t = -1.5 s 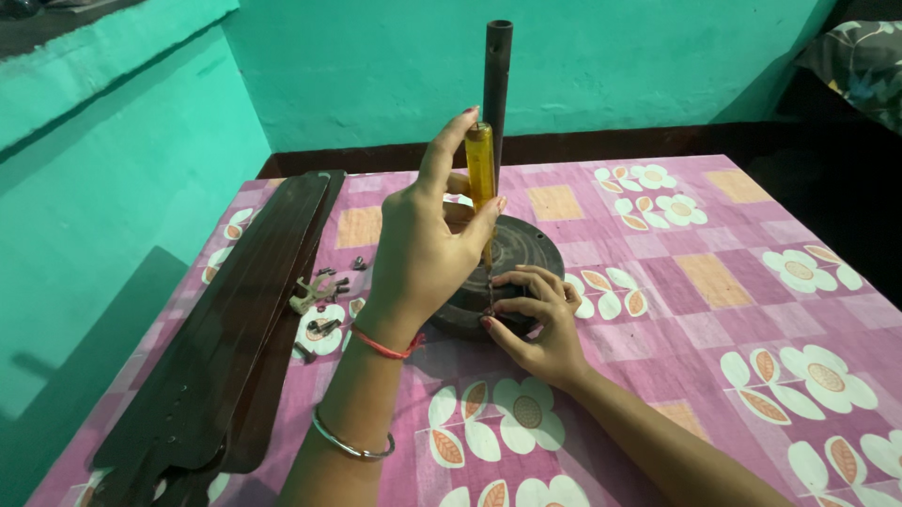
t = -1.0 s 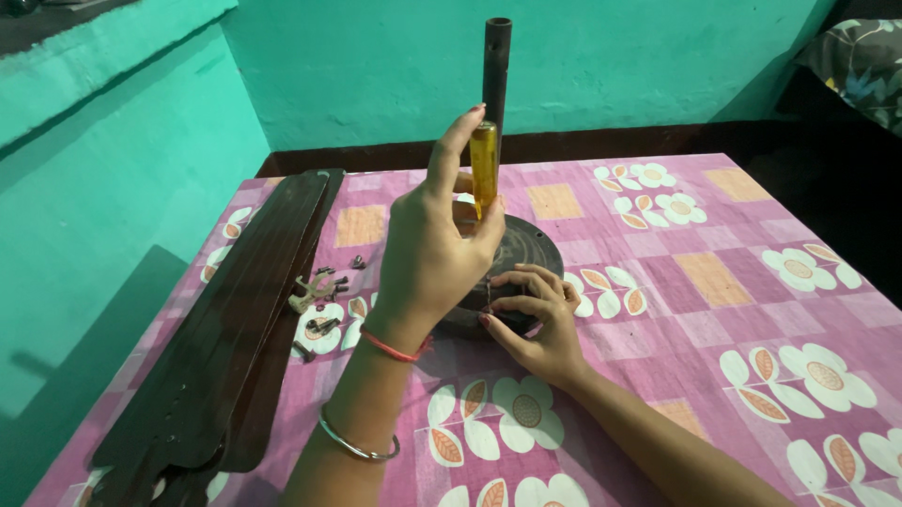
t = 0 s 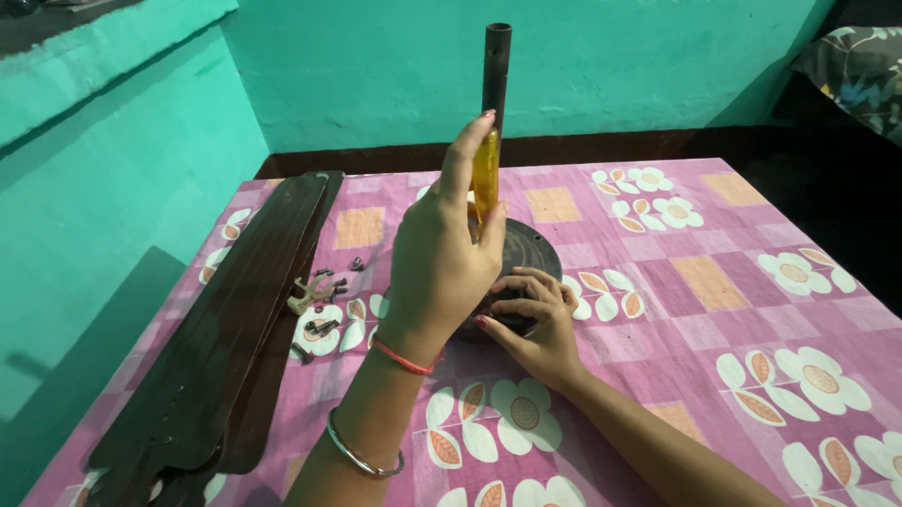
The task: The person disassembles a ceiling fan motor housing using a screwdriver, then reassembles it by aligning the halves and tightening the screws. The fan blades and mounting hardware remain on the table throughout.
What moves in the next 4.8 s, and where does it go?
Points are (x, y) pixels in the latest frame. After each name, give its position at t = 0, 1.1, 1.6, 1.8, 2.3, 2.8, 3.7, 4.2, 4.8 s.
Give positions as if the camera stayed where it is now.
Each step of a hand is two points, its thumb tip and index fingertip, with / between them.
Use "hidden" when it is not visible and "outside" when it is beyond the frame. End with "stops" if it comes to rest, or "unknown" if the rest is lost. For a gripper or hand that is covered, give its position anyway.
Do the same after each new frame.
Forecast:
left hand: (507, 206)/(484, 117) (513, 210)/(493, 116) (508, 210)/(487, 117) (511, 218)/(478, 118) (512, 212)/(487, 113) (518, 219)/(483, 117) (522, 215)/(507, 124) (508, 215)/(489, 122) (504, 208)/(484, 114)

